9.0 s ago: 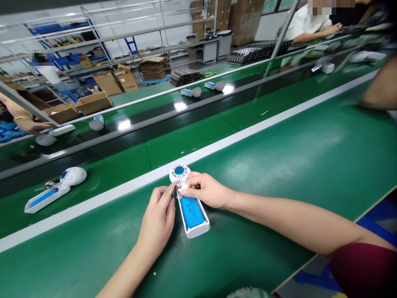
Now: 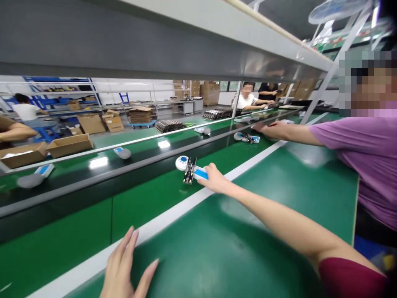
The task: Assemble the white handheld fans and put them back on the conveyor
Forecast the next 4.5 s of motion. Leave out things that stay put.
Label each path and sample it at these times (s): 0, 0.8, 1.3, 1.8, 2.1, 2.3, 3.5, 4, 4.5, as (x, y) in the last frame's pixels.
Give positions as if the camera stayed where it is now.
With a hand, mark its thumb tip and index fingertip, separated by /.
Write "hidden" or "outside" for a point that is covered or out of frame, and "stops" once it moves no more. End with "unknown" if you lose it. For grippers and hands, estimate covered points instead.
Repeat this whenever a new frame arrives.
white handheld fan with blue battery: (193, 170) (181, 260) (180, 272) (169, 282) (168, 292) (166, 294) outside (104, 262) (52, 220)
white handheld fan with blue battery: (247, 138) (247, 138) (247, 138) (247, 138) (247, 138) (247, 138) (247, 138) (247, 138) (199, 156)
right hand: (199, 179)/(204, 176) (177, 282)/(169, 281) (168, 288)/(166, 289) (159, 288)/outside (160, 290)/outside (161, 292)/outside (173, 292)/outside (188, 185)/(188, 175) (202, 164)/(206, 164)

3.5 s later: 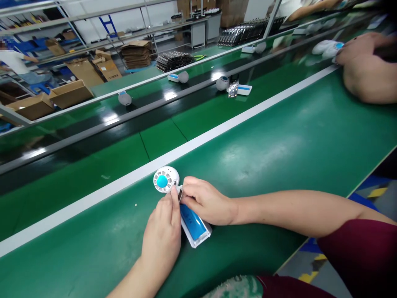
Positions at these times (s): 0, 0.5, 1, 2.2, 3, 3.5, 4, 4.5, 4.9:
white handheld fan with blue battery: (183, 209) (136, 185) (89, 160) stops
white handheld fan with blue battery: (234, 88) (234, 88) (210, 90) (166, 189) (167, 194) (169, 194) (158, 193) (162, 190) (161, 192)
right hand: (183, 196)/(191, 207) (196, 124)/(196, 114) (213, 102)/(218, 102) (177, 185)/(171, 175) (179, 183)/(175, 182) (185, 181)/(179, 177) (173, 203)/(167, 179) (179, 197)/(172, 186) (178, 196)/(171, 188)

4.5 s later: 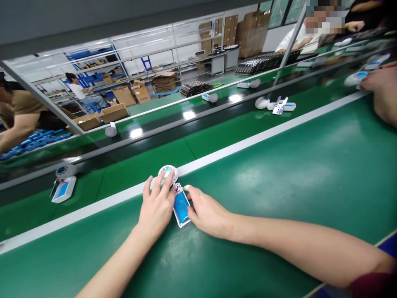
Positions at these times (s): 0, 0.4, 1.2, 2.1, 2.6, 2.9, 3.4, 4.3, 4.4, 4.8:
white handheld fan with blue battery: (177, 197) (176, 198) (165, 201) (166, 211) (171, 209) (171, 210) (175, 210) stops
left hand: (175, 193)/(177, 187) (174, 197)/(174, 196) (156, 197)/(156, 180) (159, 210)/(163, 194) (160, 212)/(165, 194) (160, 213)/(167, 196) (162, 216)/(170, 197) (164, 213)/(166, 194) (164, 214)/(167, 195) (166, 217)/(170, 197)
right hand: (190, 207)/(185, 197) (190, 207)/(184, 198) (168, 195)/(169, 202) (168, 202)/(173, 210) (170, 201)/(176, 208) (170, 203)/(177, 209) (172, 204)/(175, 209) (170, 201)/(177, 205) (170, 202)/(178, 205) (172, 201)/(179, 207)

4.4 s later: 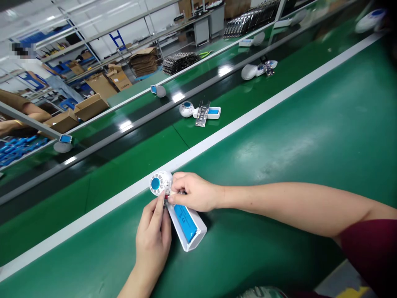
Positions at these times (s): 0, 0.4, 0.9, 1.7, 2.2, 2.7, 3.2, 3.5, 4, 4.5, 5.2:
white handheld fan with blue battery: (177, 212) (177, 210) (30, 215) stops
white handheld fan with blue battery: (200, 112) (200, 112) (181, 117) (183, 193) (185, 197) (179, 205) (182, 208) (184, 206) (188, 206) (199, 216) (202, 217)
left hand: (166, 212)/(165, 193) (169, 214)/(169, 195) (112, 170)/(114, 155) (174, 198)/(180, 190) (180, 196)/(183, 193) (173, 196)/(171, 183) (177, 200)/(180, 179) (181, 204)/(183, 179) (181, 201)/(184, 181) (182, 218)/(187, 187) (186, 218)/(185, 187)
right hand: (170, 200)/(180, 202) (172, 198)/(182, 204) (191, 129)/(192, 113) (204, 200)/(196, 191) (191, 192)/(184, 192) (183, 190)/(187, 197) (184, 191)/(195, 199) (186, 189)/(194, 199) (187, 191)/(194, 199) (195, 199)/(204, 207) (191, 200)/(201, 210)

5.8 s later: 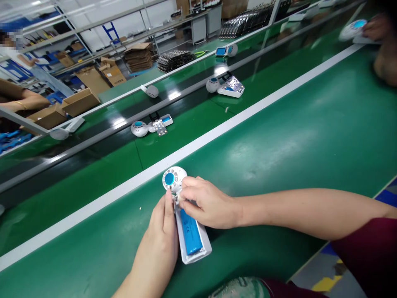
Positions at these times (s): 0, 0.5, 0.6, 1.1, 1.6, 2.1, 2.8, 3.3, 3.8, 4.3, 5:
white handheld fan with blue battery: (185, 217) (189, 222) (190, 224) (185, 224) (30, 211) outside stops
white handheld fan with blue battery: (152, 126) (152, 126) (152, 126) (152, 126) (152, 126) (113, 142) (131, 195) (131, 201) (132, 200) (138, 205) (153, 202)
left hand: (176, 222)/(173, 192) (179, 233)/(178, 195) (180, 237)/(177, 198) (189, 241)/(173, 203) (74, 184)/(70, 168) (130, 150)/(119, 137) (134, 199)/(138, 179) (139, 193)/(139, 187) (139, 197)/(145, 190) (135, 200)/(133, 186) (153, 199)/(154, 190)
right hand: (182, 201)/(189, 211) (183, 208)/(192, 215) (183, 210)/(192, 217) (178, 210)/(187, 221) (174, 171)/(172, 170) (168, 154)/(164, 140) (164, 194)/(157, 190) (156, 198)/(153, 190) (156, 196)/(147, 192) (149, 194)/(158, 199) (158, 190)/(167, 198)

